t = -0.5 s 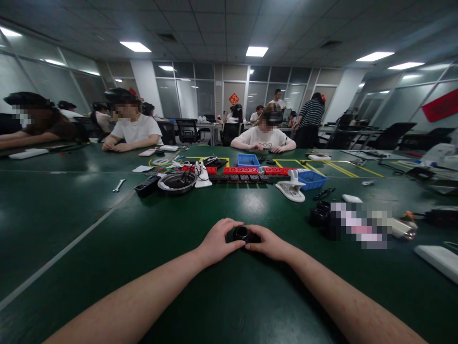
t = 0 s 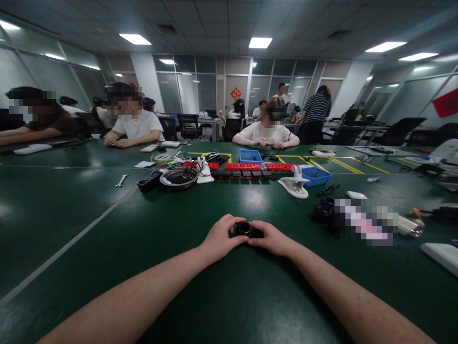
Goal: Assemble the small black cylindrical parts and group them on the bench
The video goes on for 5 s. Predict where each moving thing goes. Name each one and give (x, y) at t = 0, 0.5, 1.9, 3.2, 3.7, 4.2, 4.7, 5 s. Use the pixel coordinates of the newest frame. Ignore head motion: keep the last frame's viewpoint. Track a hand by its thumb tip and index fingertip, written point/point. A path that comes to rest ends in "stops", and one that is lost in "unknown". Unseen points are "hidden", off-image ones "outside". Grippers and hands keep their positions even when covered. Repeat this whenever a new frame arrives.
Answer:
right hand: (248, 243)/(244, 233) (243, 245)/(251, 234) (247, 243)/(243, 235) (244, 242)/(241, 232) (245, 243)/(240, 232) (242, 240)/(247, 232) (242, 249)/(237, 225) (245, 247)/(240, 236)

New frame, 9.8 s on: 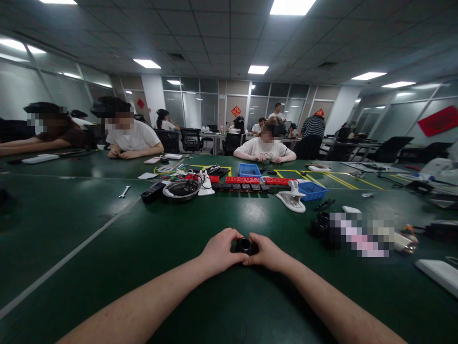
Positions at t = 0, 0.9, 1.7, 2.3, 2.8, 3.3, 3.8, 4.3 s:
right hand: (243, 264)/(249, 251) (248, 260)/(245, 253) (239, 254)/(247, 246) (247, 262)/(244, 252) (248, 261)/(245, 253) (241, 261)/(243, 247) (245, 262)/(240, 247) (248, 261)/(244, 253)

